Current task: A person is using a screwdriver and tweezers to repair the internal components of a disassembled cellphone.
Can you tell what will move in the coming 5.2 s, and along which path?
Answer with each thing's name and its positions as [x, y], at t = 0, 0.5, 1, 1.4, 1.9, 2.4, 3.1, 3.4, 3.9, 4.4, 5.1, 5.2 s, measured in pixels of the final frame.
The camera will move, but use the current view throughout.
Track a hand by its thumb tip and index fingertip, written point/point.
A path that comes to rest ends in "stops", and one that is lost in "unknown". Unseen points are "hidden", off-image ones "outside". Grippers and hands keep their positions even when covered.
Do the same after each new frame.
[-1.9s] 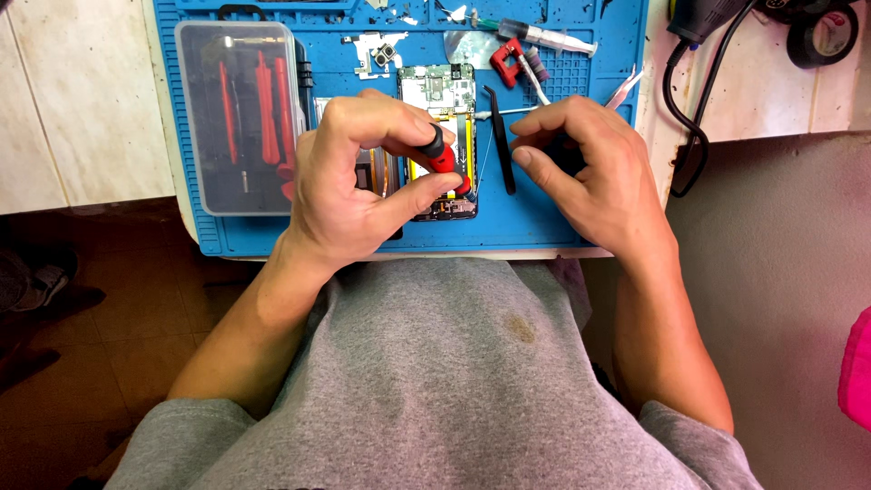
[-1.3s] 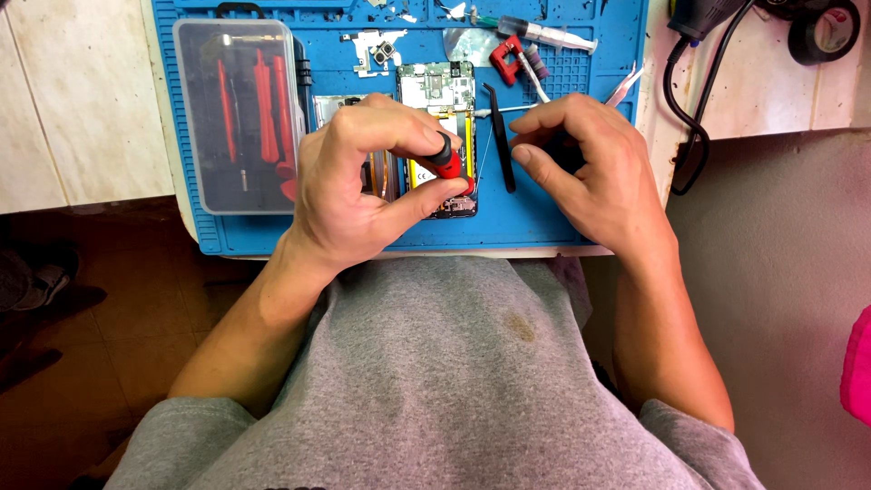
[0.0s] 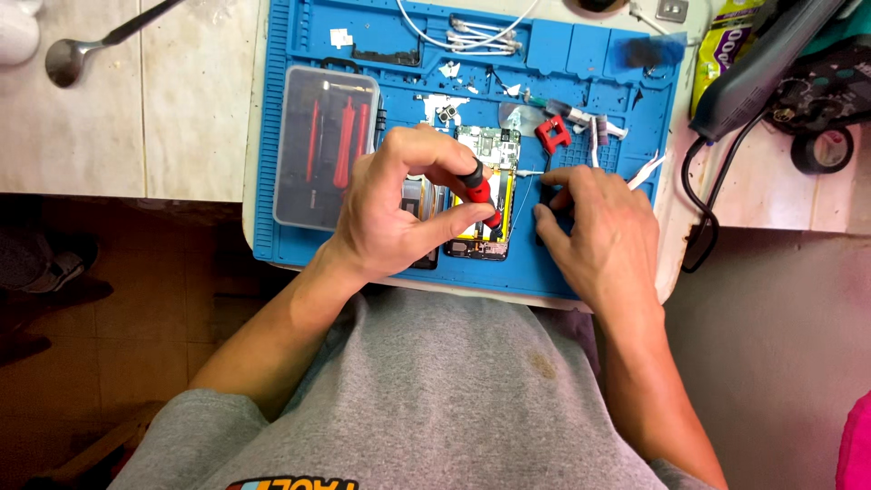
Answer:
red and black screwdriver: [480, 195] [478, 192] [470, 182] [432, 148] [420, 145] [411, 136] stops
black curved tweezers: [559, 204] [553, 205] [584, 184] [601, 183] [589, 195] [582, 202] [570, 206] [568, 207] stops
left hand: [492, 213]/[460, 161] [489, 211]/[456, 159] [474, 189]/[455, 122] [424, 145]/[409, 116] [399, 132]/[376, 108] [383, 114]/[366, 98] stops
right hand: [542, 209]/[550, 186] [555, 218]/[567, 179] [590, 208]/[585, 173] [607, 203]/[595, 177] [582, 199]/[589, 194] [576, 206]/[583, 205] [562, 210]/[566, 204] stops

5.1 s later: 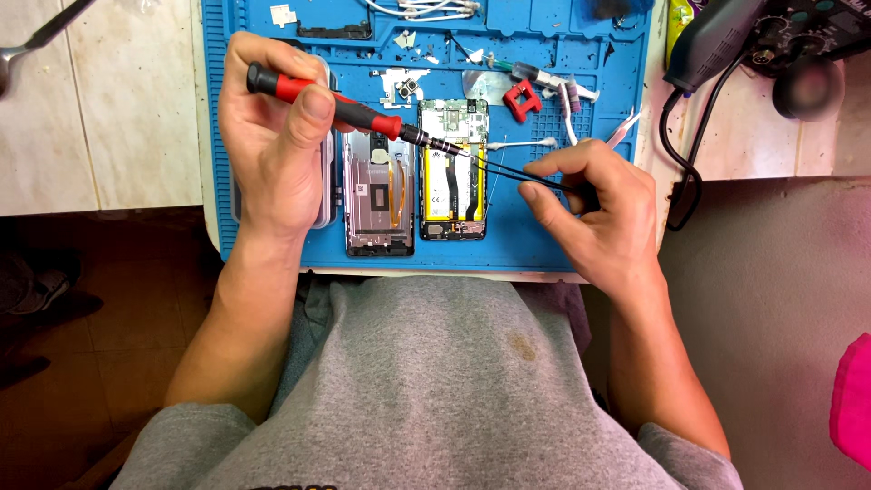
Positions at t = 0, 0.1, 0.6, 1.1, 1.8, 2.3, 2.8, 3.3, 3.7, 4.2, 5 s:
black curved tweezers: [535, 178] [535, 179] [536, 177] [532, 177] [535, 177] [538, 176] [539, 197] [571, 138] [574, 127] [578, 131] [570, 134]
right hand: [530, 185]/[537, 174] [529, 185]/[537, 173] [528, 180]/[541, 171] [528, 181]/[538, 172] [528, 180]/[539, 172] [533, 176]/[547, 172] [532, 206]/[542, 194] [570, 147]/[578, 137] [583, 136]/[581, 132] [591, 146]/[597, 137] [566, 137]/[585, 146]

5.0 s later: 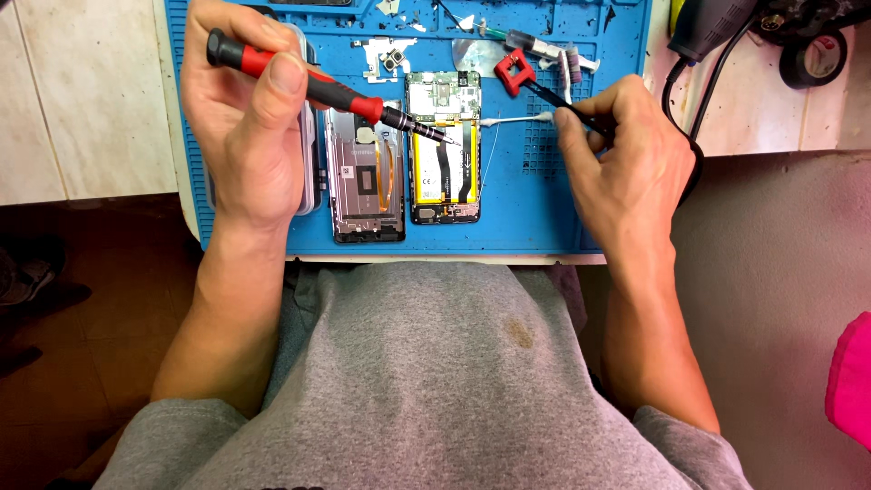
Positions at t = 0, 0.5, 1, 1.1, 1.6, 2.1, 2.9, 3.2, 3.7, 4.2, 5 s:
black curved tweezers: [569, 109] [565, 106] [561, 104] [558, 106] [560, 104] [567, 108] [606, 64] [606, 59] [559, 50] [537, 38] [527, 40]
right hand: [565, 113]/[586, 122] [561, 108]/[585, 127] [562, 110]/[574, 115] [558, 112]/[575, 121] [559, 110]/[579, 125] [561, 110]/[585, 126] [606, 70]/[625, 76] [626, 66]/[628, 47] [573, 46]/[588, 30] [552, 35]/[566, 20] [536, 40]/[547, 31]

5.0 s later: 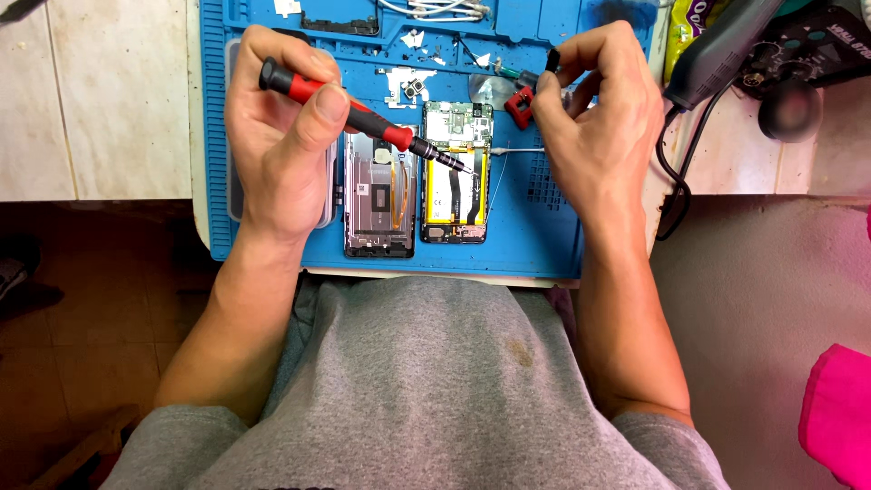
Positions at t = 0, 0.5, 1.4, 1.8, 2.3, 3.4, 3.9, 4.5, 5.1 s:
black curved tweezers: [546, 80] [547, 83] [551, 83] [566, 115] [577, 131] [567, 144] [569, 139] [597, 125] [585, 174]
right hand: [553, 81]/[565, 74] [557, 83]/[567, 79] [559, 83]/[572, 81] [576, 117]/[580, 109] [583, 134]/[595, 136] [579, 157]/[580, 143] [583, 151]/[587, 139] [592, 133]/[599, 129] [593, 188]/[595, 174]

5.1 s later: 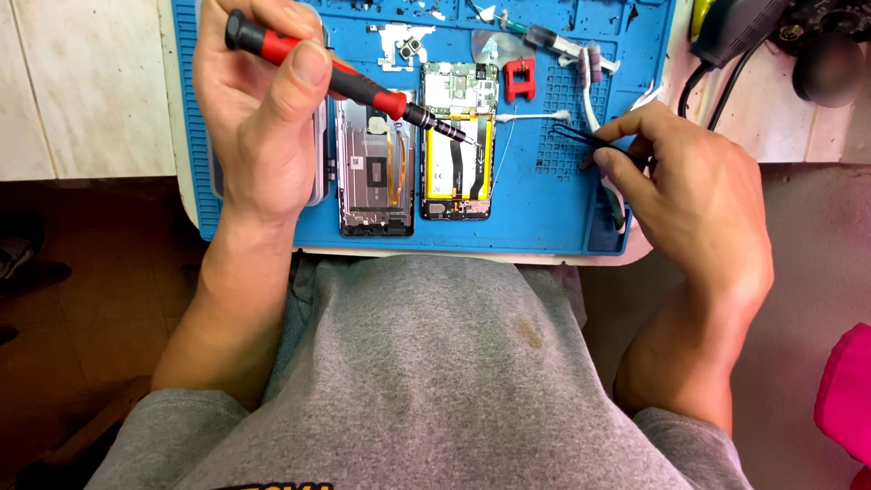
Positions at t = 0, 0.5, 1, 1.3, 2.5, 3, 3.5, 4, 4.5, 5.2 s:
black curved tweezers: [599, 143] [532, 217] [530, 220] [530, 222] [530, 222] [526, 224] [529, 225] [579, 170] [595, 93] [580, 84]
right hand: [607, 159]/[610, 143] [536, 222]/[537, 214] [534, 228]/[532, 220] [533, 230]/[537, 222] [539, 230]/[543, 226] [530, 233]/[537, 228] [529, 230]/[543, 231] [578, 178]/[595, 178] [594, 101]/[607, 100] [580, 91]/[593, 91]

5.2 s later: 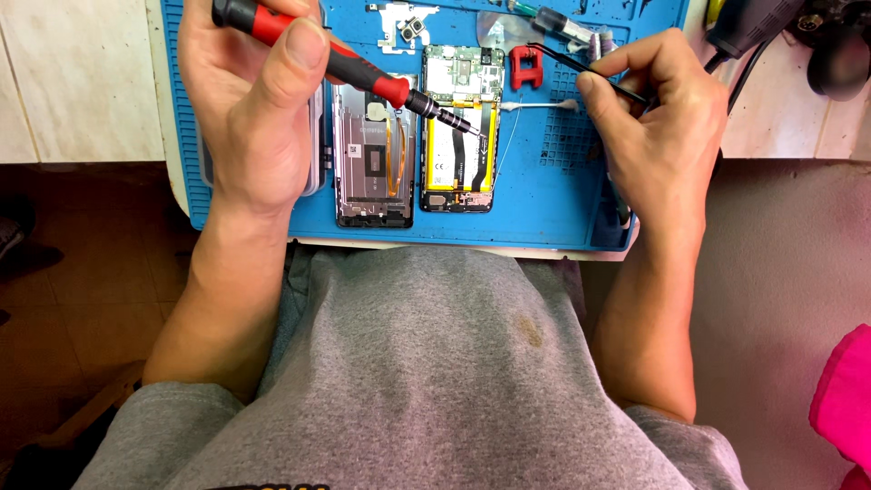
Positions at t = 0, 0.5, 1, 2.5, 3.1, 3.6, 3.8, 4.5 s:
red and black screwdriver: [352, 69] [352, 68] [353, 69] [353, 70] [354, 70] [354, 70] [361, 73] [389, 82]
black curved tweezers: [591, 72] [590, 71] [630, 35] [564, 76] [598, 74] [595, 95] [596, 98] [594, 110]
red magnetizer block: [525, 67] [525, 67] [525, 67] [527, 67] [555, 81] [555, 88] [550, 96] [551, 95]
left hand: [312, 35]/[281, 22] [309, 34]/[286, 20] [312, 32]/[284, 19] [314, 35]/[281, 20] [315, 34]/[281, 24] [313, 31]/[275, 26] [324, 38]/[289, 25] [370, 62]/[338, 40]
right hand: [591, 80]/[604, 79] [590, 80]/[605, 79] [642, 49]/[656, 28] [559, 75]/[567, 79] [586, 85]/[602, 74] [585, 101]/[604, 98] [587, 105]/[613, 101] [582, 112]/[602, 114]

